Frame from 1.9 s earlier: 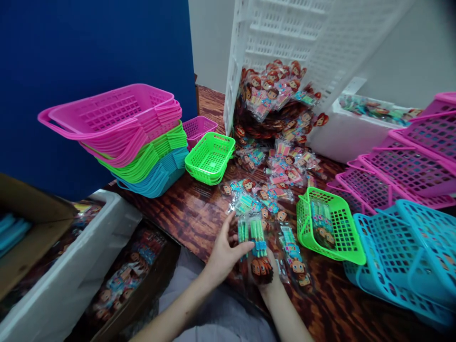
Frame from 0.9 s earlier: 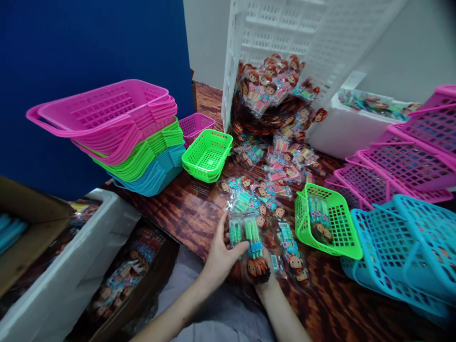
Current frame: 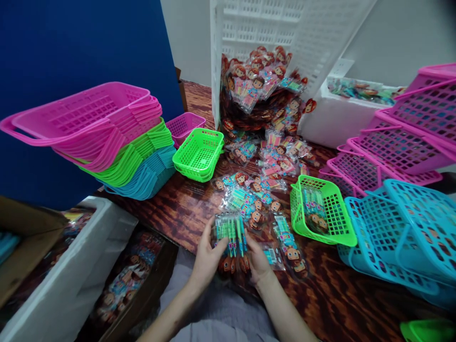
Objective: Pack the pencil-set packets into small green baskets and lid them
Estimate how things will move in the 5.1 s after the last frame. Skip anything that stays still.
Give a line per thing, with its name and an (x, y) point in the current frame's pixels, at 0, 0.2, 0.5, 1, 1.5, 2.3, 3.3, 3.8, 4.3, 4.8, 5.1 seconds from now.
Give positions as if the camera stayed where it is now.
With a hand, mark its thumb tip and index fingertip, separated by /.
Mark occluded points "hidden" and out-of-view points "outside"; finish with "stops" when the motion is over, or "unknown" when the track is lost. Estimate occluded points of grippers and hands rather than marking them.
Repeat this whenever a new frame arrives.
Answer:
bunch of pencil-set packets: (232, 244) (232, 244) (218, 248) (229, 258) (228, 259) (226, 261) (229, 267) (212, 238) (219, 241) (231, 259) (231, 264)
green pencil-set packet: (269, 256) (269, 256) (269, 256) (269, 256) hidden hidden (250, 255) (257, 221) hidden hidden hidden
blue-green pencil-set packet: (288, 242) (288, 242) (288, 242) (288, 242) (288, 242) (288, 242) (288, 242) (288, 242) (282, 228) (273, 247) (281, 257)
left hand: (227, 235)/(216, 216) (228, 235)/(217, 216) (207, 243)/(205, 210) (212, 254)/(227, 249) (211, 256)/(221, 253) (213, 258)/(222, 253) (214, 258)/(226, 252) (216, 256)/(218, 235) (212, 253)/(220, 237) (211, 255)/(231, 245) (209, 258)/(231, 250)
right hand: (244, 229)/(232, 228) (243, 229)/(231, 229) (216, 250)/(215, 234) (248, 224)/(244, 215) (240, 228)/(239, 208) (241, 246)/(237, 243) (269, 260)/(259, 243) (242, 234)/(242, 227) (282, 242)/(279, 233) (280, 259)/(280, 252) (290, 269)/(285, 259)

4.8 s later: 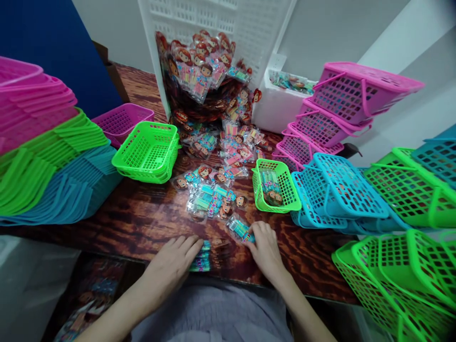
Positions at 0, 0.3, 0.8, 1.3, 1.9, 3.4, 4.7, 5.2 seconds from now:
bunch of pencil-set packets: (203, 256) (204, 261) (205, 264) (211, 273) (205, 259) stops
blue-green pencil-set packet: (242, 231) (250, 237) (241, 236) (213, 248) hidden hidden hidden hidden
green pencil-set packet: hidden hidden (224, 196) (224, 196) (223, 198) (201, 233) hidden hidden
green pencil-set packet: hidden (208, 204) (208, 204) (208, 204) (208, 204) (208, 204) (213, 209) (200, 224)
left hand: (182, 259)/(202, 242) (180, 263)/(203, 247) (187, 264)/(205, 248) (202, 268)/(212, 256) (185, 264)/(204, 242) (189, 265)/(204, 247) (188, 266)/(204, 240) (188, 266)/(203, 242)
right hand: (250, 239)/(248, 234) (258, 245)/(253, 238) (250, 244)/(241, 237) (216, 246)/(208, 247) (229, 197)/(226, 195) (216, 234)/(206, 235) (218, 216)/(217, 199) (214, 226)/(212, 227)

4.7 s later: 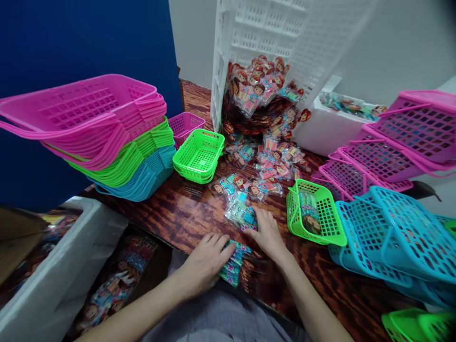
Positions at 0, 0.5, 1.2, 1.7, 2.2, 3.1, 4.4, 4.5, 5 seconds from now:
green pencil-set packet: (246, 219) (233, 230) (227, 229) (236, 237) hidden hidden hidden hidden hidden
left hand: (217, 267)/(235, 246) (218, 267)/(235, 248) (217, 269)/(232, 251) (217, 269)/(231, 250) (208, 271)/(230, 250) (219, 268)/(235, 253) stops
right hand: (249, 227)/(251, 210) (246, 235)/(245, 236) (236, 235)/(231, 230) (247, 243)/(237, 219) (256, 254)/(241, 236) (249, 216)/(250, 201) (249, 201)/(246, 192) (255, 201)/(251, 188) (251, 199)/(245, 197)

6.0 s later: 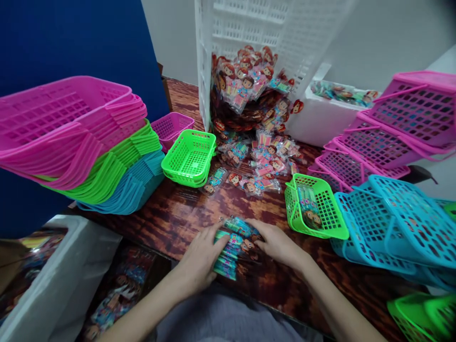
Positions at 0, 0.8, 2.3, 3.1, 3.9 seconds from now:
bunch of pencil-set packets: (232, 256) (233, 262) (240, 267) stops
teal pencil-set packet: (239, 227) (243, 233) (250, 217) (232, 213) (232, 213)
pink pencil-set packet: hidden hidden (260, 186) (255, 183) (246, 199)
left hand: (208, 268)/(230, 239) (211, 267)/(234, 244) (212, 276)/(238, 247) (219, 278)/(240, 248) (219, 279)/(239, 248)
right hand: (257, 241)/(241, 222) (253, 244)/(239, 231) (253, 225)/(248, 213) (240, 187)/(243, 173) (262, 174)/(266, 175)

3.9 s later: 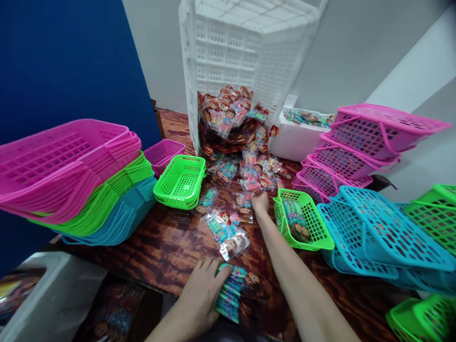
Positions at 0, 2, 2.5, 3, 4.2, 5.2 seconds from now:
pink pencil-set packet: (239, 218) (239, 218) (239, 218) (239, 218) (239, 218) (229, 217)
pink pencil-set packet: hidden hidden hidden (258, 173) (250, 219) (243, 219)

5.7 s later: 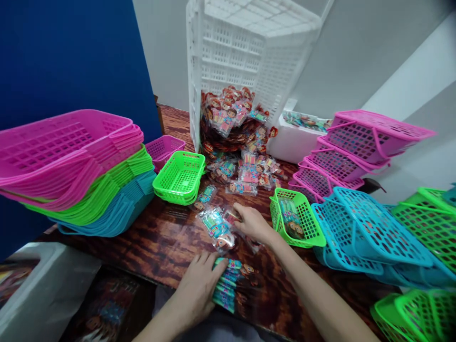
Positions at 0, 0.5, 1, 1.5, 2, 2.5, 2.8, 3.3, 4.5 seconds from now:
bunch of pencil-set packets: (229, 284) (249, 306) (255, 307) (265, 311) (263, 306) (269, 299) (271, 253) (298, 210) (300, 214)
pink pencil-set packet: (235, 220) (244, 264) (252, 270) hidden hidden hidden hidden hidden hidden
pink pencil-set packet: (252, 242) (259, 248) (266, 253) (274, 259) (261, 263) hidden hidden hidden hidden
left hand: (211, 296)/(229, 263) (232, 311)/(251, 280) (237, 309)/(257, 282) (241, 314)/(264, 286) (237, 308)/(263, 286) (255, 306)/(263, 280) (280, 269)/(272, 253) (309, 207)/(311, 210) (297, 221)/(297, 207)
right hand: (235, 222)/(233, 217) (246, 264)/(243, 265) (261, 277)/(244, 260) (276, 263)/(267, 250) (272, 267)/(258, 261) (290, 251)/(277, 251) (321, 279)/(292, 252) (319, 209)/(311, 203) (316, 215)/(305, 202)

